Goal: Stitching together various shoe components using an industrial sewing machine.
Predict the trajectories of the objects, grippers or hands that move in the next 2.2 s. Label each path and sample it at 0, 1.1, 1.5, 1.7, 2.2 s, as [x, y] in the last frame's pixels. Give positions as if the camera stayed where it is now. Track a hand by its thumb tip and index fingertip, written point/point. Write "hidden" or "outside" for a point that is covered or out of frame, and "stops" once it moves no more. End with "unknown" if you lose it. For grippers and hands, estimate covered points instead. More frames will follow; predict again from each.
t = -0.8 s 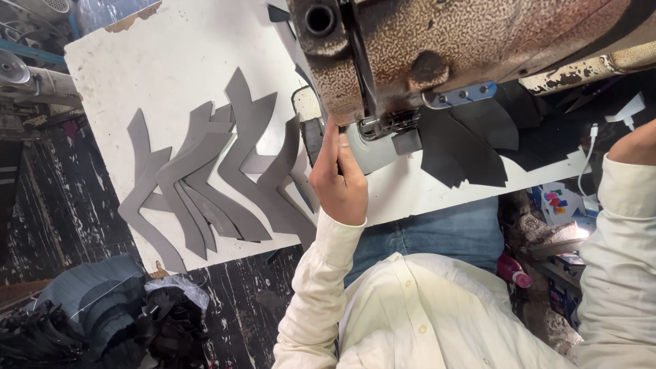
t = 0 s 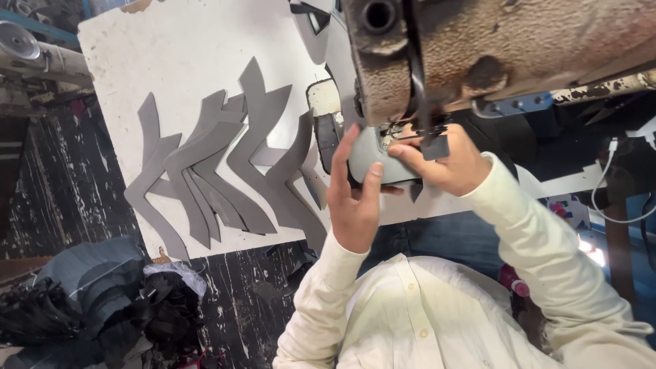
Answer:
gray and black shoe piece: [371, 156] [372, 139] [365, 151] [364, 151] [352, 144]
left hand: [373, 160]/[352, 126] [369, 133]/[350, 104] [352, 132]/[346, 105] [355, 140]/[347, 107] [352, 156]/[348, 123]
right hand: [399, 154]/[395, 148] [403, 147]/[400, 135] [385, 169]/[379, 166] [383, 162]/[379, 159] [375, 153]/[378, 151]

